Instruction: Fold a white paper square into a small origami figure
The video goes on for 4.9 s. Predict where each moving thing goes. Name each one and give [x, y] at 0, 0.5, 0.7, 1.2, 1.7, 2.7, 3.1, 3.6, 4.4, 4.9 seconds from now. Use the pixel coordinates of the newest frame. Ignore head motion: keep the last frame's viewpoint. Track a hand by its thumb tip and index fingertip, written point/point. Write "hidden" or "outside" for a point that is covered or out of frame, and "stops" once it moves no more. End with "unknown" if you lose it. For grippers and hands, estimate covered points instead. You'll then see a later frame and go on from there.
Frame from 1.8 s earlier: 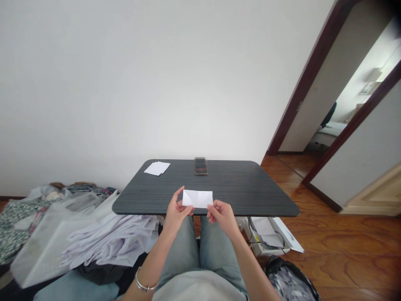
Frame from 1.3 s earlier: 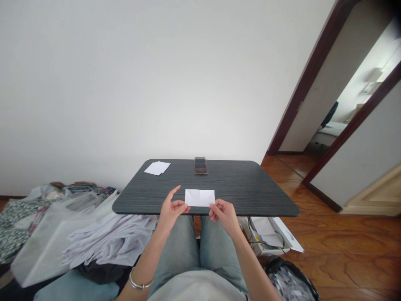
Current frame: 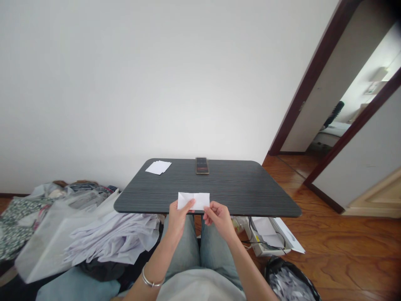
folded white origami paper: [194, 201] [203, 203] [201, 204] [201, 204] [206, 200] [206, 200] [209, 200] [196, 202] [200, 205] [195, 203]
left hand: [195, 200]/[194, 200] [203, 209]/[202, 203] [204, 211]/[202, 206] [202, 212]/[200, 205] [196, 205]/[196, 208] [199, 208]/[198, 213] [191, 204]/[191, 209] [199, 208]/[197, 201] [202, 215]/[196, 196] [197, 212]/[190, 192]
right hand: [204, 206]/[207, 214] [211, 200]/[209, 206] [210, 200]/[209, 206] [210, 201]/[209, 207] [215, 197]/[213, 203] [215, 197]/[215, 205] [217, 197]/[217, 204] [202, 204]/[205, 212] [202, 212]/[205, 222] [206, 210]/[210, 215]

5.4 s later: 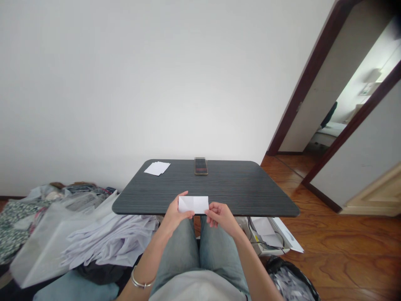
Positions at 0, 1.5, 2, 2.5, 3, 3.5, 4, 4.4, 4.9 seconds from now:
folded white origami paper: [194, 204] [197, 200] [194, 205] [199, 199] [199, 204] [197, 202] [200, 206] [203, 207] [199, 205]
left hand: [196, 212]/[189, 193] [190, 201]/[185, 189] [190, 206]/[187, 208] [192, 206]/[195, 204] [192, 208]/[194, 203] [186, 202]/[185, 197] [188, 205]/[190, 206] [188, 201]/[190, 195] [187, 204]/[183, 186]
right hand: [205, 210]/[207, 214] [207, 203]/[207, 212] [205, 205]/[204, 213] [213, 196]/[209, 206] [209, 202]/[211, 208] [207, 203]/[209, 206] [219, 197]/[210, 202] [216, 202]/[213, 200] [212, 204]/[209, 201]

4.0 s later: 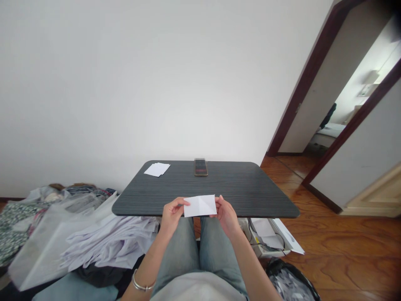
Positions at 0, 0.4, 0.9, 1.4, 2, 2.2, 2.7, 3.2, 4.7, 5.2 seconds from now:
folded white origami paper: [200, 206] [202, 207] [198, 205] [195, 206] [199, 210] [200, 212] [200, 213] [202, 214] [200, 211] [199, 212]
left hand: [188, 205]/[189, 206] [188, 201]/[190, 195] [187, 204]/[183, 187] [187, 204]/[185, 203] [195, 208]/[195, 208] [196, 209]/[197, 212] [199, 209]/[201, 214] [201, 211]/[203, 210] [199, 210]/[200, 207] [199, 211]/[199, 206]
right hand: [218, 197]/[209, 202] [215, 202]/[212, 200] [211, 204]/[208, 202] [207, 210]/[205, 203] [204, 208]/[203, 207] [203, 209]/[203, 210] [202, 211]/[202, 215] [202, 209]/[205, 212] [209, 202]/[206, 214] [202, 207]/[203, 214]

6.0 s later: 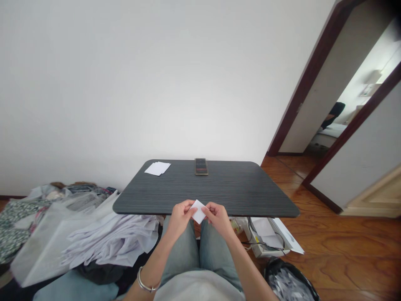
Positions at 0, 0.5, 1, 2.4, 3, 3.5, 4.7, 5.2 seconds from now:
folded white origami paper: [199, 212] [199, 209] [199, 208] [201, 206] [201, 204] [201, 205] [196, 205] [197, 204]
left hand: [199, 208]/[200, 205] [198, 203]/[198, 209] [201, 205]/[198, 204] [197, 207]/[198, 204] [199, 214]/[197, 200] [198, 206]/[197, 205] [195, 208]/[192, 213] [197, 206]/[192, 212]
right hand: [203, 207]/[205, 215] [202, 208]/[206, 215] [200, 215]/[202, 221] [207, 205]/[209, 205] [206, 211]/[206, 206] [204, 213]/[206, 204] [202, 211]/[202, 211] [203, 209]/[205, 211]

